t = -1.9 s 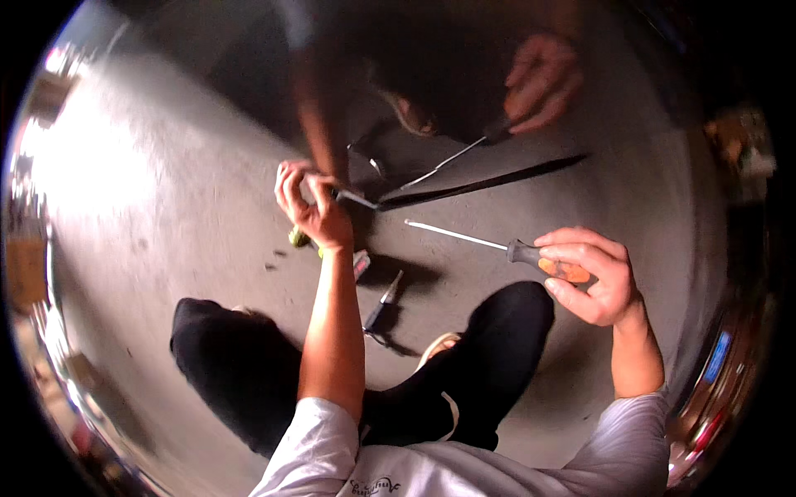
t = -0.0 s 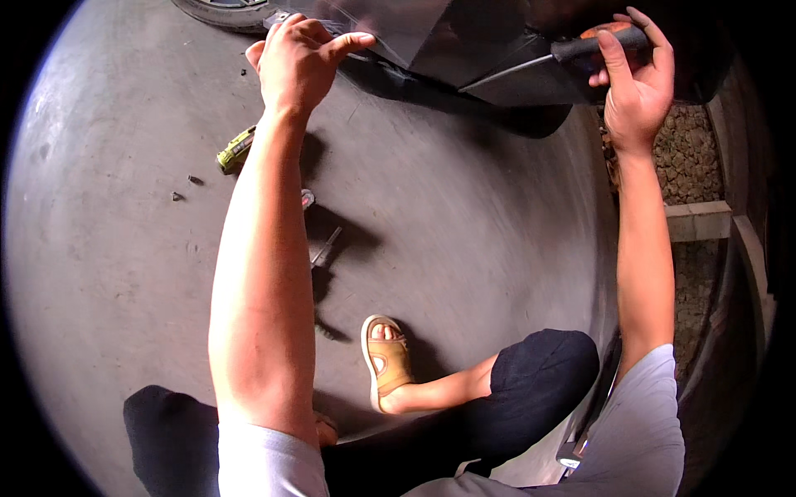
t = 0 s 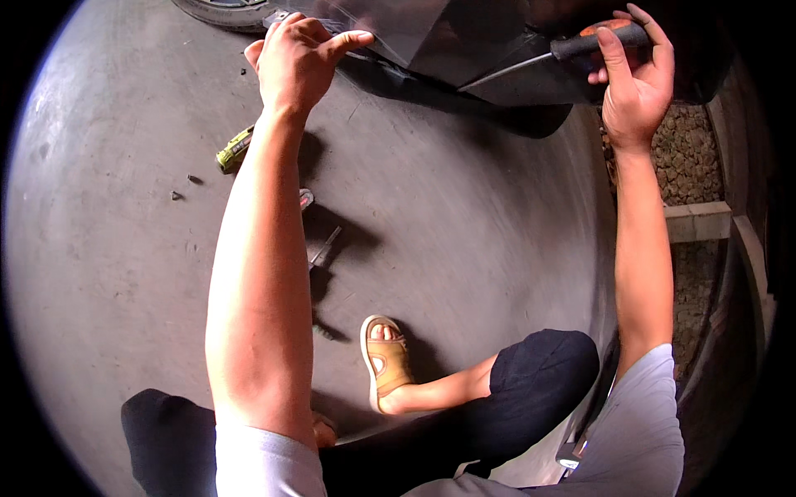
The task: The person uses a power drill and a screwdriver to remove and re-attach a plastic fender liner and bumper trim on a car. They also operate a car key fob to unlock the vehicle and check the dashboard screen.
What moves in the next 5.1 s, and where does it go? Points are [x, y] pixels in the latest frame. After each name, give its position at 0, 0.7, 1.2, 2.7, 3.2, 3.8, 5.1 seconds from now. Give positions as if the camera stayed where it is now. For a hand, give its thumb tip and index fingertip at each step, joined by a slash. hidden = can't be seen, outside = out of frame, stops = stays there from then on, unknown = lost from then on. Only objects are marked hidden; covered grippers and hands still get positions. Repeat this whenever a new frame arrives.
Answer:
screwdriver with black and orange handle: [556, 52] [560, 75] [556, 108] [525, 100] [518, 104] [501, 115] [493, 109]
black plastic bumper trim: [398, 83] [408, 88] [413, 90] [417, 94] [421, 95] [418, 96] [427, 95]
left hand: [374, 44]/[327, 49] [366, 100]/[397, 70] [385, 85]/[397, 74] [419, 70]/[400, 70] [418, 70]/[397, 74] [417, 70]/[397, 74] [428, 65]/[404, 70]
right hand: [609, 32]/[629, 7] [612, 62]/[642, 46] [603, 116]/[644, 107] [607, 99]/[583, 107] [610, 111]/[577, 113] [573, 127]/[552, 136] [554, 118]/[541, 135]

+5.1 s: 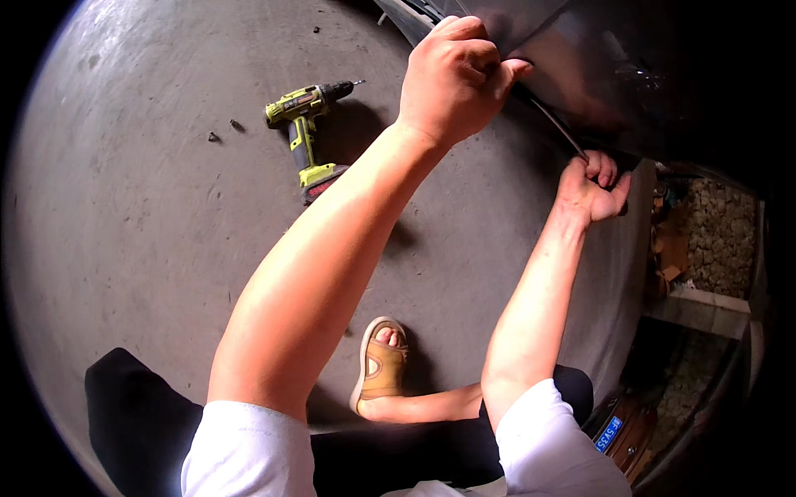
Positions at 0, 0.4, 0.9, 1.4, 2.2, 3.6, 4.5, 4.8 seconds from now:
screwdriver with black and orange handle: [572, 142] [575, 145] [578, 156] [543, 257] hidden hidden [433, 270] [433, 270]
black plastic bumper trim: [515, 104] [519, 106] [501, 94] [482, 73] [489, 86] stops
left hand: [525, 72]/[498, 69] [529, 73]/[499, 74] [493, 104]/[469, 92] [511, 91]/[414, 21] [405, 35]/[398, 27] [390, 86]/[388, 68] outside outside
right hand: [631, 171]/[613, 185] [627, 168]/[611, 184] [622, 182]/[610, 190] [571, 233]/[568, 238] [406, 262]/[418, 244] [427, 163]/[379, 158] [251, 471]/[268, 489] outside

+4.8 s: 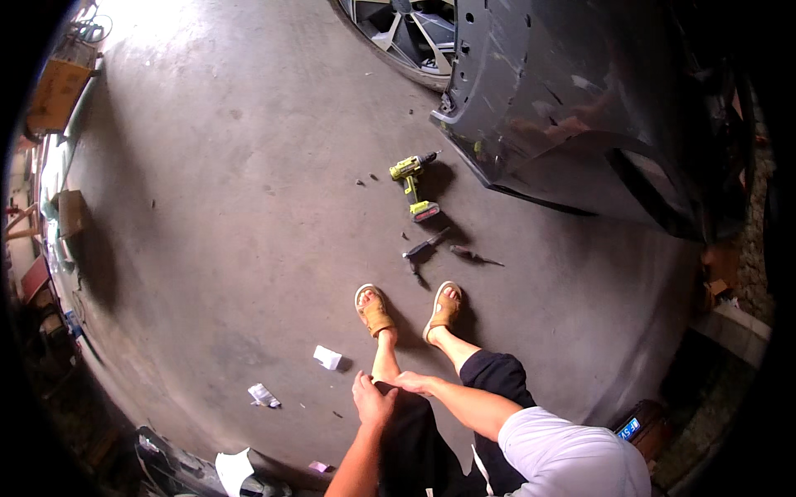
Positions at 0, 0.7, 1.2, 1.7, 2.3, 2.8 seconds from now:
left hand: [395, 391]/[369, 379] [416, 412]/[388, 389] [446, 439]/[443, 423] [425, 454]/[429, 442] [423, 451]/[424, 434] [429, 452]/[403, 423]
right hand: [384, 384]/[388, 391] [398, 395]/[397, 405] [403, 410]/[398, 405] [400, 413]/[399, 402] [403, 404]/[403, 407] [409, 412]/[407, 411]

